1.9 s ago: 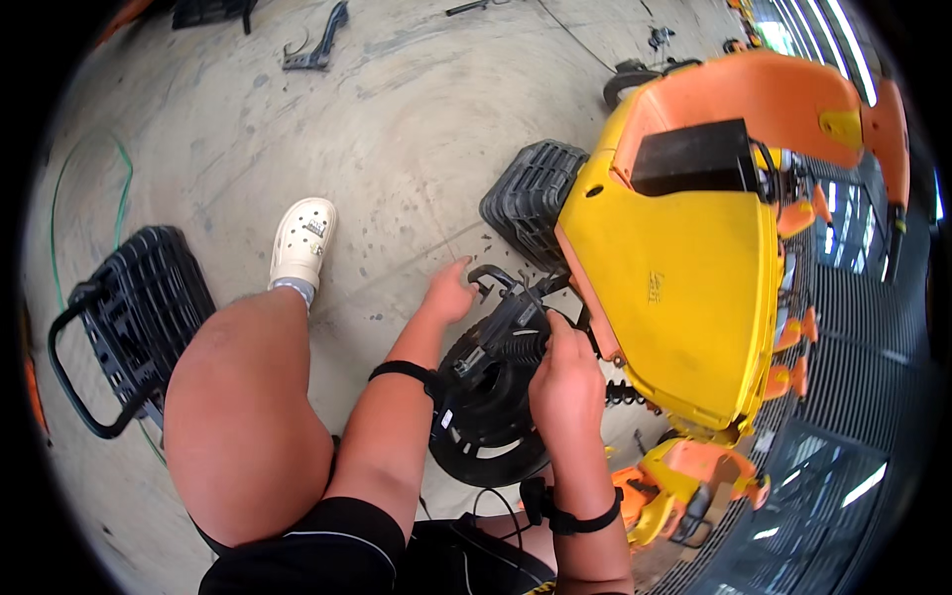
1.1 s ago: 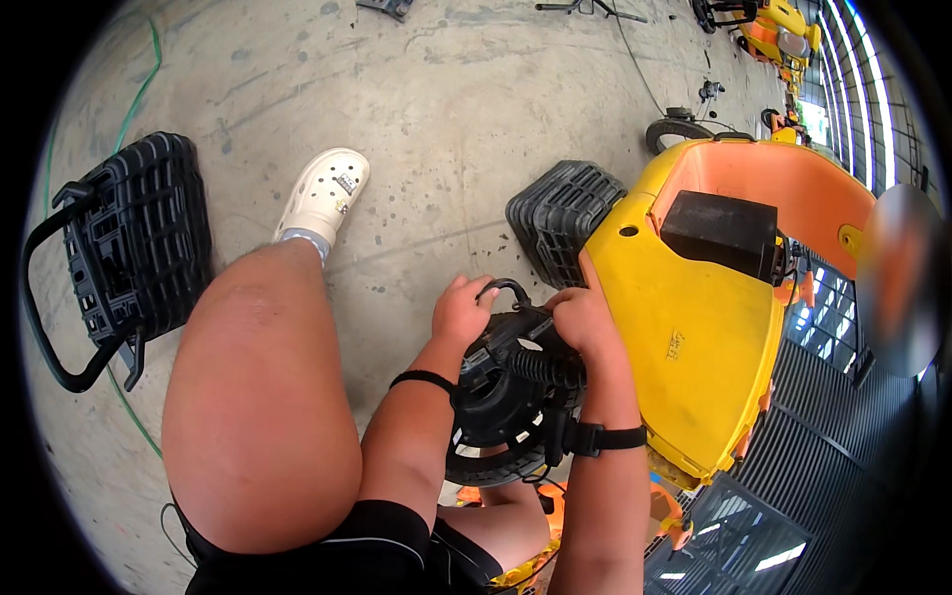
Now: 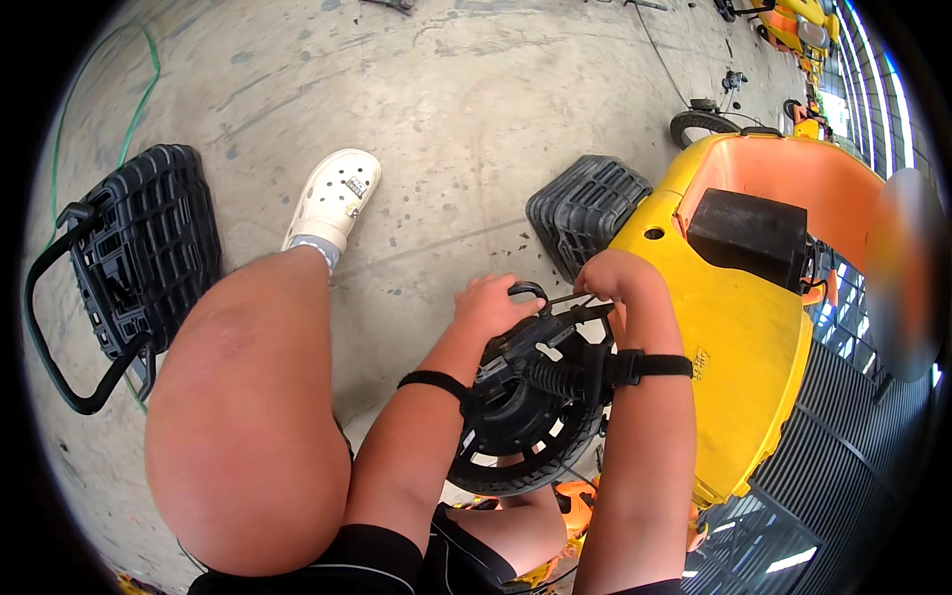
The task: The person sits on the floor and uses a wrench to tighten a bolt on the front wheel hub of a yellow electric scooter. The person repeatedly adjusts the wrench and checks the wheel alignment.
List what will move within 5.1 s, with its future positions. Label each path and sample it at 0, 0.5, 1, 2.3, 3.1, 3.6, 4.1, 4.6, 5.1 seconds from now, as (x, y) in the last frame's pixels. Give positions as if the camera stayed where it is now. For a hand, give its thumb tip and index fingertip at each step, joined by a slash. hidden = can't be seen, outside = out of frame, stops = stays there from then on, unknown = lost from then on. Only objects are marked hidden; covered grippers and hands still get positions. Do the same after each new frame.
metal L-shaped wrench: (570, 297) (552, 308) (547, 330) (572, 294) (554, 310) (529, 329) (562, 304) (565, 293) (577, 297)
right hand: (584, 294)/(588, 292) (574, 306)/(578, 304) (529, 359)/(540, 340) (598, 279)/(591, 280) (574, 311)/(576, 312) (501, 359)/(521, 337) (578, 296)/(582, 304) (589, 271)/(586, 270) (608, 280)/(605, 278)

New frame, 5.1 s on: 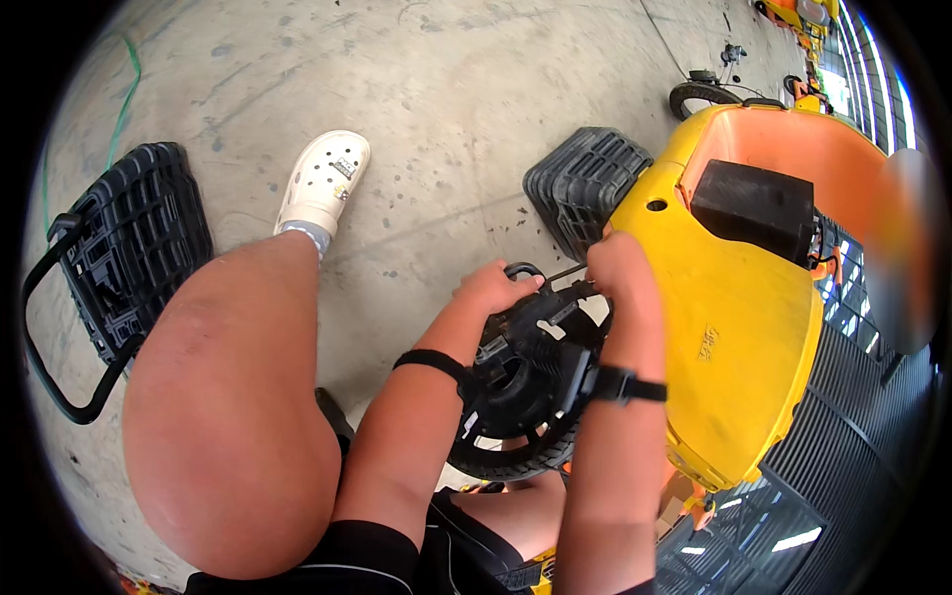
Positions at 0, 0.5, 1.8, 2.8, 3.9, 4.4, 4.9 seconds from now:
metal L-shaped wrench: (568, 271) (526, 304) (554, 266) (527, 306) (559, 282) (531, 306) (541, 298)
right hand: (599, 252)/(596, 250) (499, 334)/(520, 317) (583, 234)/(585, 233) (513, 330)/(526, 325) (588, 266)/(599, 269) (518, 327)/(535, 321) (550, 307)/(557, 303)

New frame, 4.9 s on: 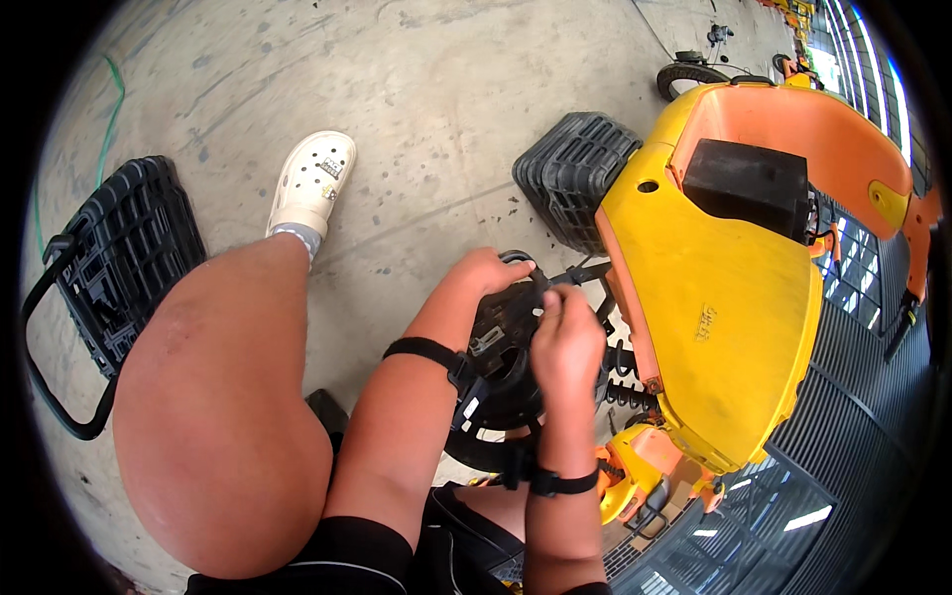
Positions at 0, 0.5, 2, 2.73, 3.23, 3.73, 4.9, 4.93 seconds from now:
metal L-shaped wrench: (541, 287) (559, 259) (555, 266) (561, 266) (529, 301) (581, 282) (578, 257) (579, 258)
left hand: (534, 268)/(494, 270) (535, 272)/(499, 278) (533, 274)/(489, 281) (535, 276)/(491, 280) (534, 273)/(483, 280) (521, 266)/(484, 293) (502, 277)/(481, 271) (502, 277)/(481, 271)
right hand: (550, 296)/(557, 292) (597, 235)/(607, 214) (581, 246)/(584, 247) (597, 244)/(607, 238) (522, 327)/(537, 324) (608, 264)/(611, 269) (616, 251)/(620, 251) (615, 251)/(618, 251)

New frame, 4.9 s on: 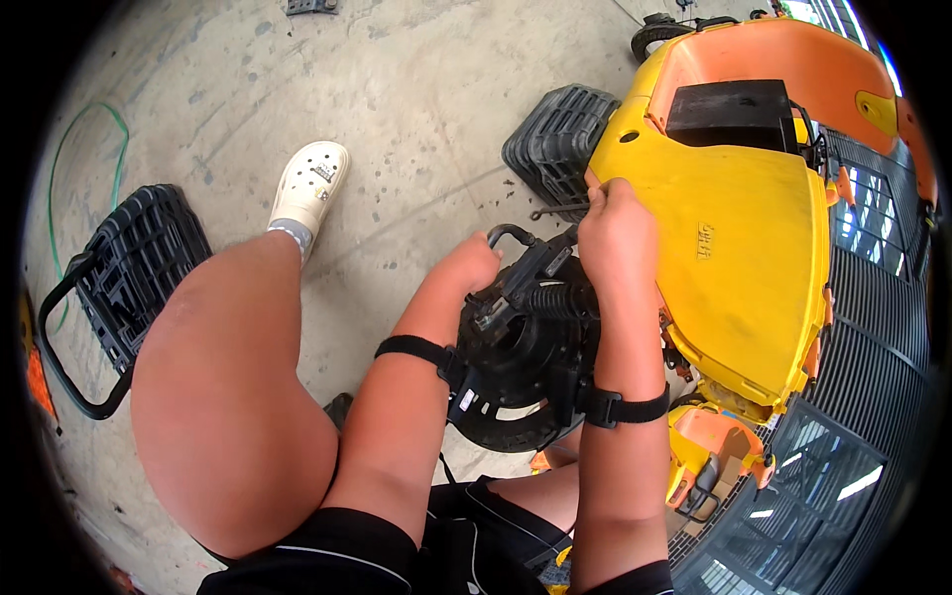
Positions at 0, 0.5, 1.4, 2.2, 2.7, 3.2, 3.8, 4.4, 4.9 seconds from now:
metal L-shaped wrench: (565, 208) (560, 211) (584, 259) (555, 234) (554, 233) (550, 223) (549, 216) (547, 220) (554, 229)
left hand: (502, 251)/(483, 250) (501, 248)/(487, 249) (492, 229)/(496, 215) (494, 237)/(501, 218) (515, 244)/(524, 226) (523, 243)/(525, 231) (509, 246)/(525, 232) stops
right hand: (599, 193)/(605, 196) (598, 230)/(606, 228) (607, 274)/(616, 277) (581, 238)/(590, 238) (587, 222)/(593, 223) (589, 200)/(594, 200) (577, 185)/(581, 185) (576, 191)/(578, 192) (588, 218)/(591, 221)

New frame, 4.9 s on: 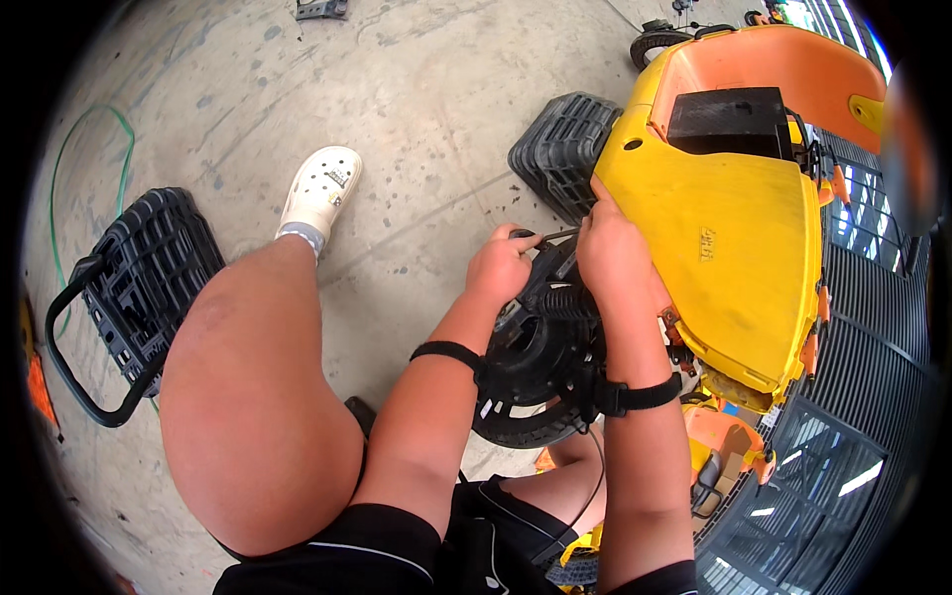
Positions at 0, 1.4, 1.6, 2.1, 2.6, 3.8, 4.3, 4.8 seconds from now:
metal L-shaped wrench: (562, 234) (550, 234) (560, 234) (558, 235) (539, 264) (562, 232) (564, 227) (550, 239)
left hand: (517, 254)/(537, 238) (513, 245)/(522, 227) (514, 244)/(526, 225) (509, 247)/(527, 226) (515, 247)/(530, 227) (525, 242)/(529, 226) (537, 240)/(525, 231) (528, 241)/(522, 228)
right hand: (594, 223)/(597, 225) (571, 220)/(579, 226) (581, 214)/(588, 217) (581, 218)/(589, 210) (534, 294)/(548, 290) (590, 212)/(591, 221) (589, 196)/(593, 203) (577, 235)/(588, 234)

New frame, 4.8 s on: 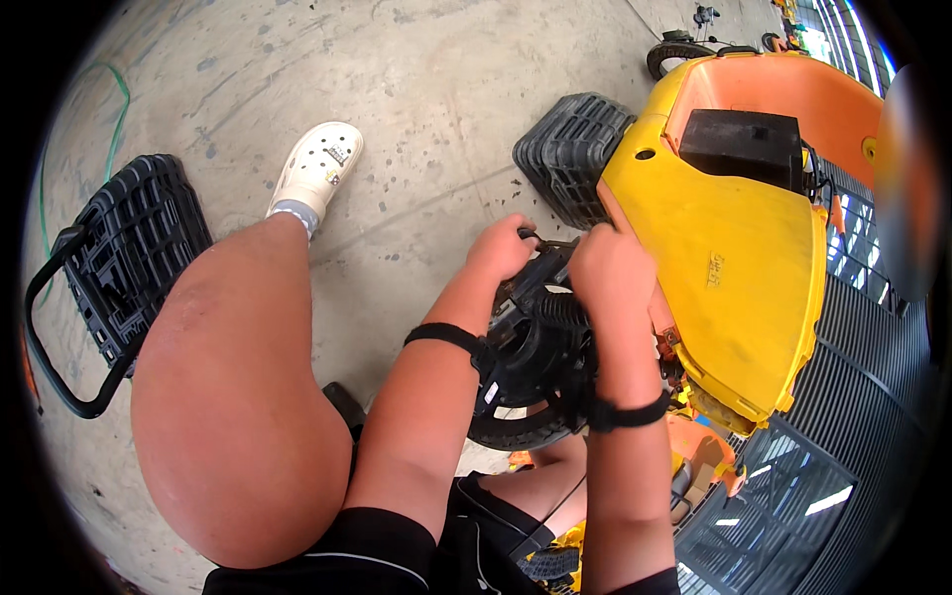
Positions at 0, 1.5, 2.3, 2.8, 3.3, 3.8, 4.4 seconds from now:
left hand: (533, 241)/(528, 227) (518, 235)/(526, 228) (533, 236)/(534, 229) (547, 246)/(534, 237) (529, 229)/(531, 236) stops
right hand: (588, 243)/(598, 243) (526, 263)/(544, 281) (593, 213)/(594, 227) (601, 207)/(603, 199) (556, 268)/(564, 267) (523, 264)/(538, 263) (579, 245)/(582, 247)

